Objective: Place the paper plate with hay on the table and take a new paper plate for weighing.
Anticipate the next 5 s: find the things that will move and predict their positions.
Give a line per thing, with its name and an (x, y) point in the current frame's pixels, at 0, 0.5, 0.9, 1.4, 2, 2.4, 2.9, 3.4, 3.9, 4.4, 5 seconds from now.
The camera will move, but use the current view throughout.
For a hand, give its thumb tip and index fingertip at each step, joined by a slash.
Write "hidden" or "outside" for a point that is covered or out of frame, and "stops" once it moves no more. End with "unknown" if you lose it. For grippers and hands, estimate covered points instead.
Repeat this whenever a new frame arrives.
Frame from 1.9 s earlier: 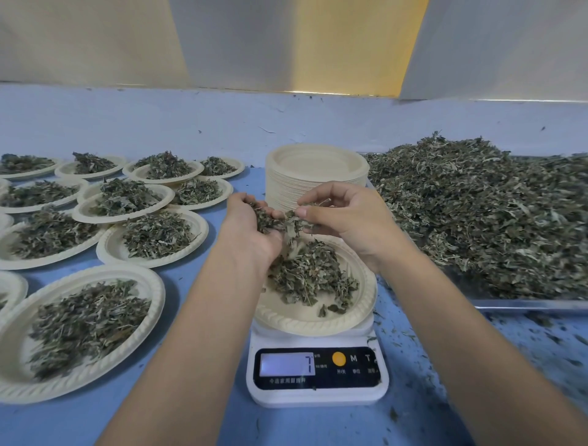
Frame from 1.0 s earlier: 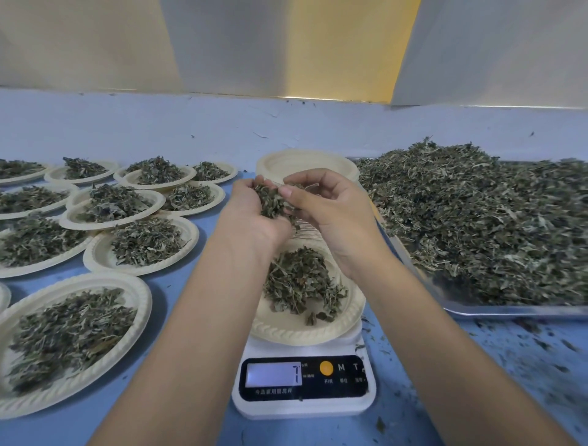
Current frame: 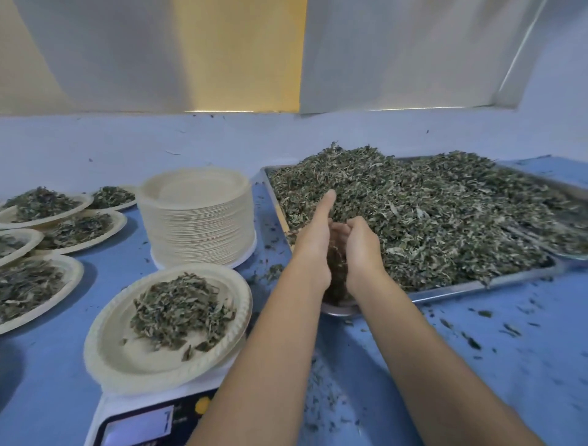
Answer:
paper plate with dried leaves: (170, 324) (170, 324) (170, 324) (170, 324) (170, 324) (169, 325) (121, 314) outside outside outside outside
left hand: (337, 190)/(346, 220) (323, 237)/(329, 213) (313, 220)/(322, 212) (285, 196)/(304, 196) (109, 249)/(130, 231) (122, 280)/(139, 262) (84, 285)/(86, 255) outside outside outside outside
right hand: (346, 223)/(323, 229) (343, 237)/(335, 216) (326, 229)/(317, 213) (295, 214)/(285, 198) (244, 243)/(222, 233) (230, 257)/(212, 247) (194, 249)/(173, 235) (55, 278)/(57, 276) outside outside outside/(0, 299)

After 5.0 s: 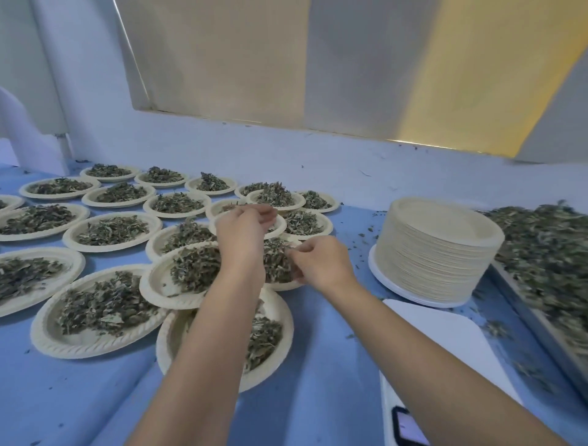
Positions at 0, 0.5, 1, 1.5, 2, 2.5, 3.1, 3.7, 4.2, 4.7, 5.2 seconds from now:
beige paper plate: hidden (465, 220) (457, 218) (458, 218) (453, 198) (481, 218) (480, 283) (462, 348) (457, 353) (481, 352) (481, 352)
left hand: (255, 223)/(270, 207) (393, 218)/(410, 207) (384, 234)/(399, 223) (390, 237)/(407, 226) (405, 212)/(415, 219) (407, 219)/(399, 192) (391, 238)/(398, 238) (383, 298)/(380, 297) (379, 288)/(372, 300) (511, 263)/(529, 274) outside
right hand: (287, 250)/(292, 266) (431, 221)/(420, 214) (436, 226)/(434, 239) (443, 225)/(439, 233) (441, 241)/(430, 229) (526, 216)/(540, 189) (517, 259)/(512, 277) (485, 308)/(505, 336) (492, 303)/(493, 323) (538, 294)/(522, 297) (586, 353)/(569, 369)

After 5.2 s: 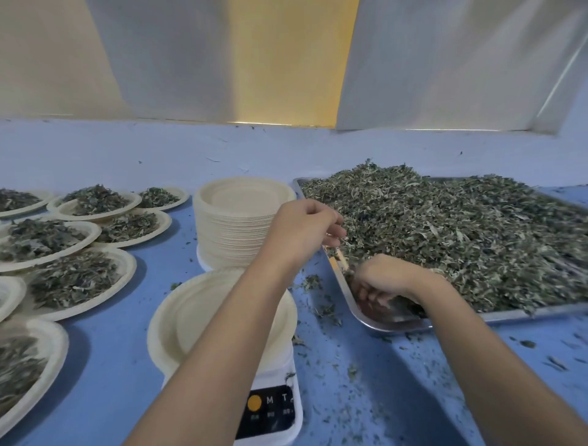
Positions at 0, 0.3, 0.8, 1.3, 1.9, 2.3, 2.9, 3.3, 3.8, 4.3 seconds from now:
handful of dried leaves: hidden hidden hidden hidden hidden hidden hidden (356, 246) (367, 231) (284, 212)
left hand: (332, 211)/(345, 220) (345, 209)/(359, 216) (359, 212)/(374, 220) (322, 205)/(335, 207) (327, 208)/(342, 210) (326, 212)/(340, 215) (330, 216)/(344, 219) (334, 227)/(342, 231) (341, 225)/(359, 237) (225, 196)/(258, 207)
right hand: (364, 282)/(354, 299) (374, 233)/(373, 224) (367, 254)/(378, 247) (345, 246)/(320, 228) (347, 258)/(346, 246) (334, 261)/(330, 250) (349, 263)/(341, 254) (371, 220)/(365, 225) (386, 210)/(376, 202) (295, 173)/(282, 171)

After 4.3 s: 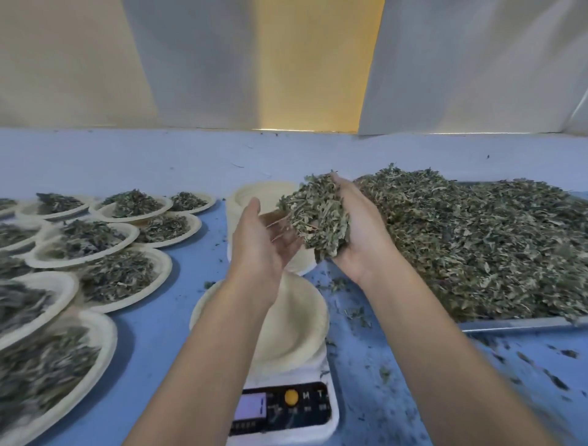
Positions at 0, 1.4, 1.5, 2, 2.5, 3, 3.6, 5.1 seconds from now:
beige paper plate: (274, 322) (274, 322) (274, 322) (274, 322) (274, 322) (274, 322) (274, 322) (261, 321)
handful of dried leaves: (317, 214) (246, 269) (249, 256) (256, 239) (250, 244) (271, 242) (404, 281) hidden
left hand: (259, 198)/(290, 209) (195, 216)/(228, 219) (198, 216)/(230, 219) (232, 219)/(257, 219) (253, 223)/(268, 227) (261, 222)/(280, 220) (373, 223)/(400, 240) (206, 270)/(220, 265)
right hand: (327, 176)/(315, 175) (229, 250)/(223, 256) (238, 236)/(229, 238) (252, 221)/(238, 225) (250, 233)/(246, 229) (292, 205)/(274, 207) (429, 239)/(412, 230) (311, 254)/(292, 248)

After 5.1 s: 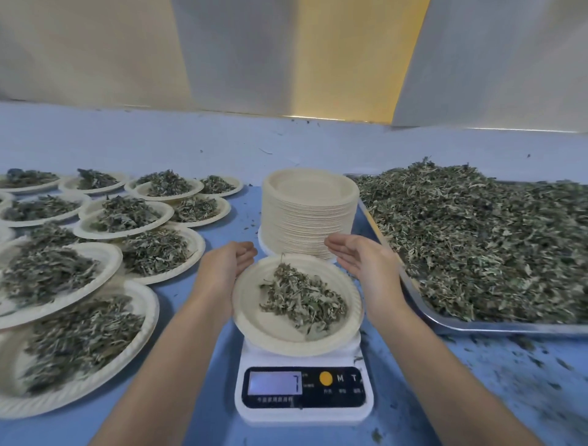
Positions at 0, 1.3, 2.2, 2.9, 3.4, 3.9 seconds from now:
beige paper plate: (298, 303) (148, 198) (94, 179) (96, 183) stops
left hand: (242, 251)/(255, 247) (93, 187)/(93, 171) (72, 187)/(75, 191) unknown
right hand: (346, 242)/(329, 235) (195, 189)/(189, 198) (150, 164)/(148, 176) (156, 161)/(145, 167) (169, 155)/(158, 153) (278, 166)/(269, 167)

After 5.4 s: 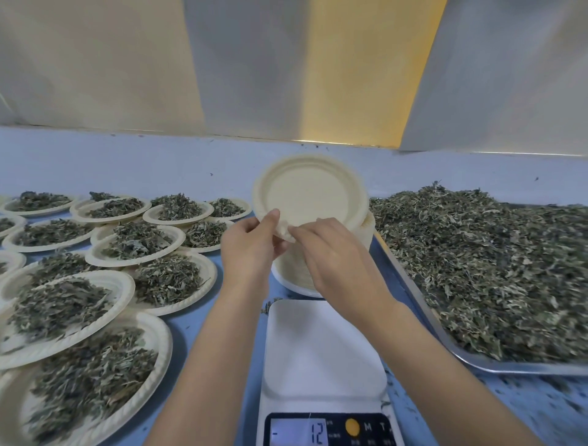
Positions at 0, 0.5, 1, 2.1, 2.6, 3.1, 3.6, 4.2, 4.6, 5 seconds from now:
beige paper plate: (311, 197) (336, 224) (329, 294) (316, 342) stops
left hand: (276, 210)/(281, 227) (287, 223)/(285, 192) (268, 277)/(262, 279) (262, 259)/(255, 278) (428, 256)/(442, 270) (445, 244)/(462, 257) (444, 234)/(463, 245) (429, 231)/(450, 242) (418, 235)/(440, 244) (414, 255)/(421, 256)
right hand: (308, 241)/(297, 231) (391, 215)/(384, 198) (371, 252)/(380, 259) (371, 282)/(378, 303) (435, 290)/(424, 300) (438, 293)/(427, 300) (429, 277)/(448, 269) (405, 281)/(400, 273) (418, 279)/(415, 275) (469, 249)/(450, 248)

